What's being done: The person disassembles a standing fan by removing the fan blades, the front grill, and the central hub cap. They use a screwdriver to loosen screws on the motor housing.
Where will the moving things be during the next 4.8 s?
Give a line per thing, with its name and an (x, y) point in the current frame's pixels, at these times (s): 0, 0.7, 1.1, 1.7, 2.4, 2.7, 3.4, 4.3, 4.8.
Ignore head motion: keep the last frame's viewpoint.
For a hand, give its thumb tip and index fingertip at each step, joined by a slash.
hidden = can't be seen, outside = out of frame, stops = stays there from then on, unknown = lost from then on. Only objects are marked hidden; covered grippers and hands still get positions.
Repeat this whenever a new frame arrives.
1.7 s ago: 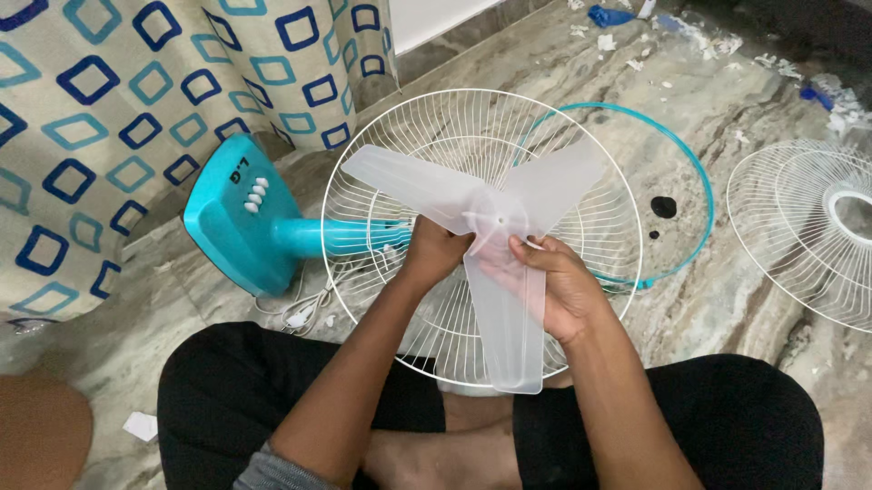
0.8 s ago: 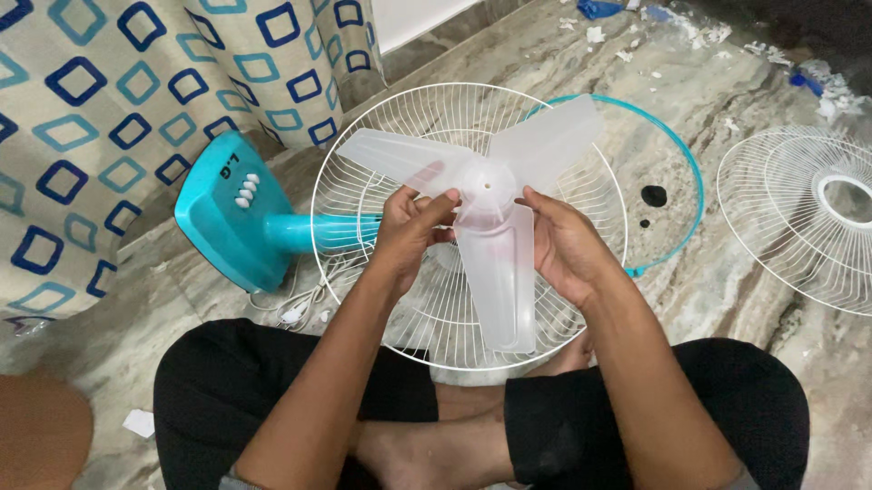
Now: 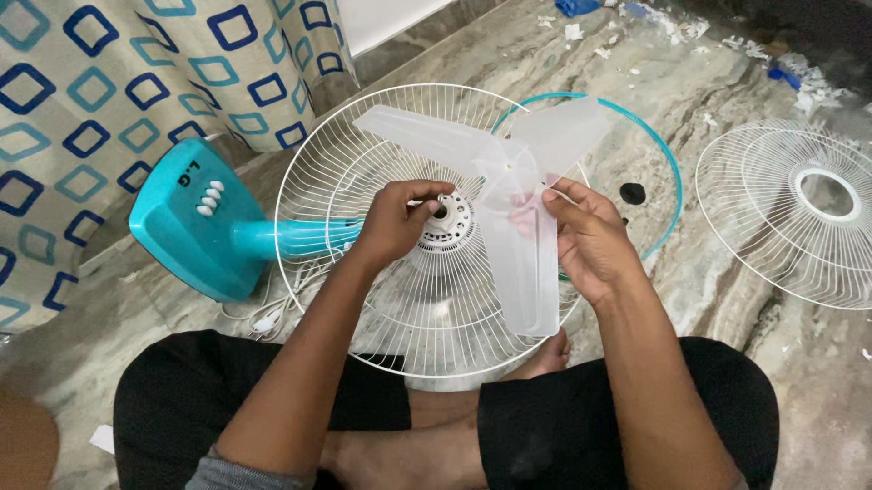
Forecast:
translucent three-blade fan propeller: (511, 169) (511, 170) (510, 176) (576, 144) (749, 163) (789, 208) (805, 249) (793, 271) (793, 271)
left hand: (439, 205)/(453, 186) (452, 211)/(447, 186) (456, 191)/(451, 183) (553, 180)/(544, 155) (700, 170)/(714, 151) (744, 211)/(754, 181) (702, 265)/(707, 235) (742, 198)/(735, 179) (638, 132)/(634, 124)
right hand: (547, 194)/(535, 178) (547, 201)/(537, 185) (547, 201)/(536, 185) (627, 168)/(611, 154) outside/(853, 202) outside (845, 311)/(856, 304) (839, 232)/(832, 228) (710, 165)/(707, 155)

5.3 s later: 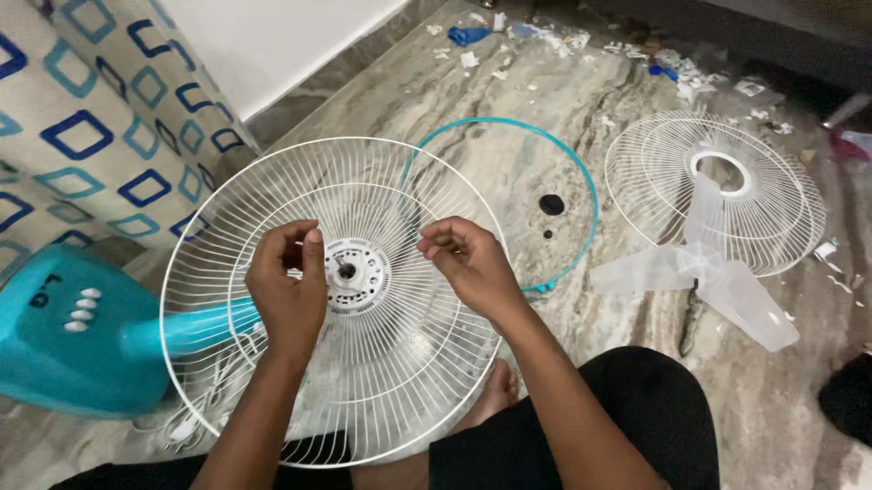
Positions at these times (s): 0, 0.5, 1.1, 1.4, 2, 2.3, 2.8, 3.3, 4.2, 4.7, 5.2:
left hand: (317, 234)/(314, 227) (334, 281)/(338, 253) (357, 300)/(334, 259) (355, 300)/(330, 256) (346, 299)/(331, 265) (349, 299)/(334, 267) (343, 292)/(322, 264) (341, 304)/(321, 272) (334, 305)/(330, 294) (331, 292)/(330, 256) (332, 290)/(333, 258)
right hand: (427, 250)/(421, 237) (384, 297)/(373, 265) (379, 306)/(371, 270) (379, 308)/(368, 275) (349, 316)/(359, 264) (352, 308)/(364, 267) (360, 291)/(360, 267) (367, 309)/(360, 272) (373, 273)/(351, 272) (362, 293)/(355, 262) (336, 312)/(357, 263)

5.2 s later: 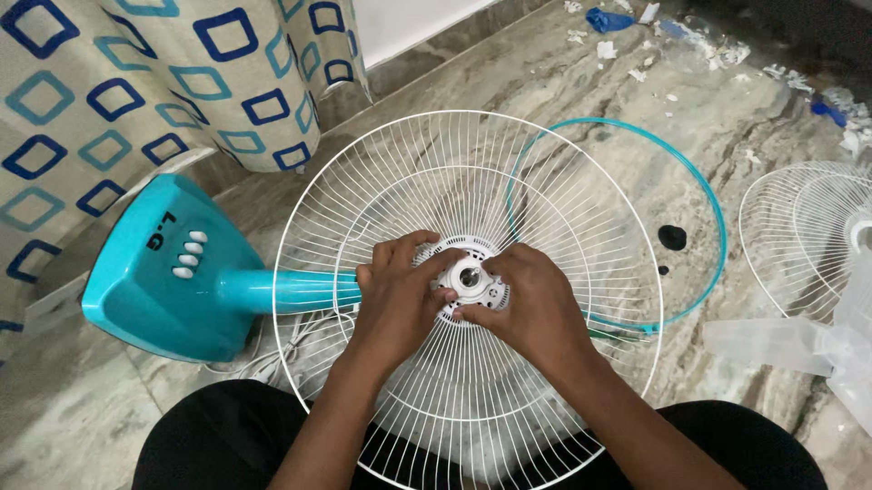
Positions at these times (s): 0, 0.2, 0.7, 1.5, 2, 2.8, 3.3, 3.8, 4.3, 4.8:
left hand: (455, 297)/(462, 261) (454, 298)/(462, 259) (454, 301)/(458, 258) (437, 292)/(447, 270) (439, 291)/(444, 275) (441, 289)/(447, 271) (441, 289)/(471, 249) (451, 298)/(463, 260) (441, 289)/(464, 261) (448, 299)/(445, 290)
right hand: (458, 324)/(488, 273) (448, 307)/(488, 277) (452, 309)/(483, 272) (465, 309)/(461, 260) (475, 309)/(472, 239) (480, 300)/(472, 226) (493, 288)/(480, 225) (481, 298)/(483, 253) (455, 302)/(486, 277) (479, 311)/(465, 258)

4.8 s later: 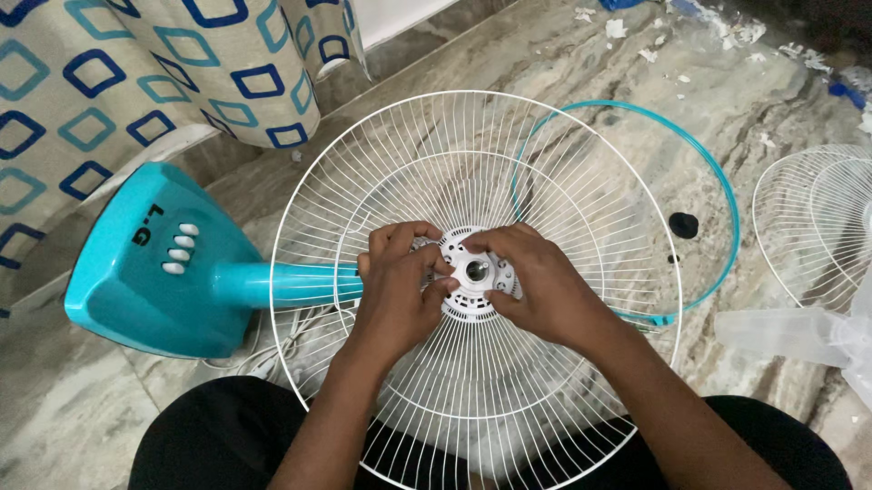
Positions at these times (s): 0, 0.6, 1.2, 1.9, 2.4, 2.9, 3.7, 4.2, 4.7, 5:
left hand: (452, 289)/(449, 280) (451, 281)/(456, 261) (461, 291)/(468, 248) (445, 272)/(455, 259) (446, 278)/(466, 235) (453, 285)/(470, 247) (443, 295)/(445, 286) (439, 287)/(457, 252) (439, 285)/(451, 245) (441, 289)/(449, 277)
right hand: (485, 302)/(470, 247) (500, 294)/(484, 216) (498, 277)/(482, 230) (472, 302)/(481, 259) (500, 278)/(480, 226) (456, 297)/(493, 260) (487, 291)/(468, 228) (483, 288)/(492, 227) (475, 297)/(475, 252) (509, 280)/(474, 216)

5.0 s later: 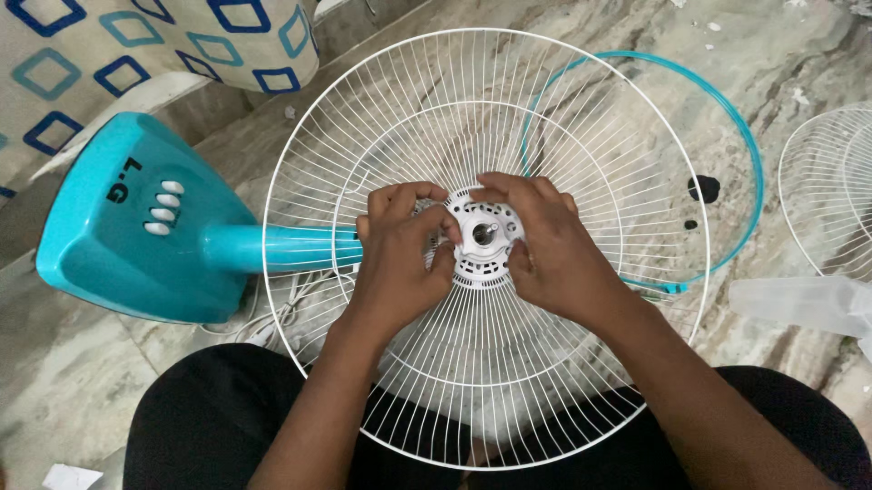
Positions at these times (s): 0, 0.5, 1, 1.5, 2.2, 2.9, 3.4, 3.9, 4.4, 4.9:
left hand: (445, 257)/(454, 244) (446, 255)/(468, 215) (445, 254)/(474, 195) (449, 261)/(461, 226) (451, 260)/(460, 218) (442, 260)/(451, 227) (446, 256)/(462, 216) (444, 254)/(474, 206) (446, 253)/(469, 189) (448, 254)/(451, 227)
right hand: (520, 248)/(483, 176) (510, 245)/(503, 195) (493, 275)/(494, 204) (497, 270)/(492, 204) (526, 232)/(501, 196) (520, 241)/(496, 197) (515, 241)/(494, 197) (491, 264)/(493, 201) stops

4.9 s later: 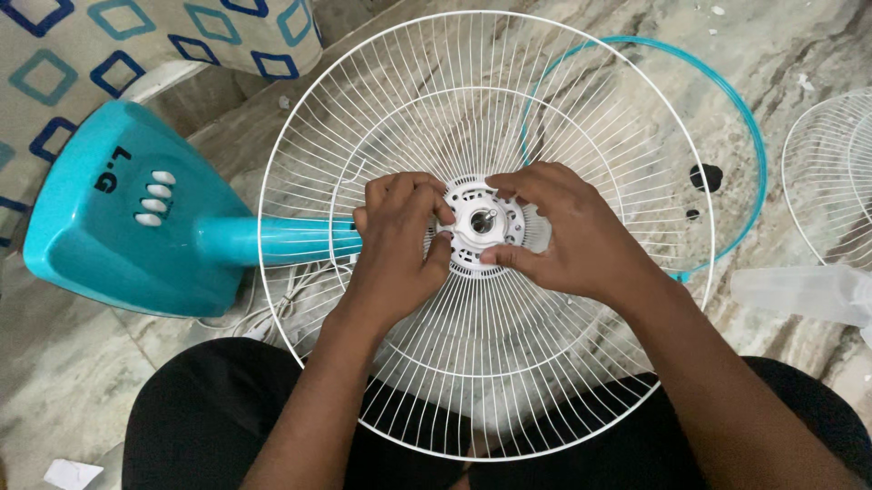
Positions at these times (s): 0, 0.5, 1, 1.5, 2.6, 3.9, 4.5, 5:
white plastic ring nut: (481, 222) (476, 222) (478, 222) (480, 222) (481, 221) (476, 215) (493, 198) (611, 143)
left hand: (444, 245)/(447, 218) (437, 251)/(449, 235) (438, 250)/(446, 240) (439, 251)/(445, 241) (443, 247)/(462, 186) (472, 249)/(464, 196) (486, 238)/(474, 163) (597, 154)/(581, 106)
right hand: (488, 261)/(491, 187) (491, 232)/(491, 188) (512, 214)/(496, 187) (509, 222)/(497, 189) (493, 257)/(491, 193) (496, 234)/(493, 213) (519, 208)/(510, 167) (635, 157)/(639, 123)

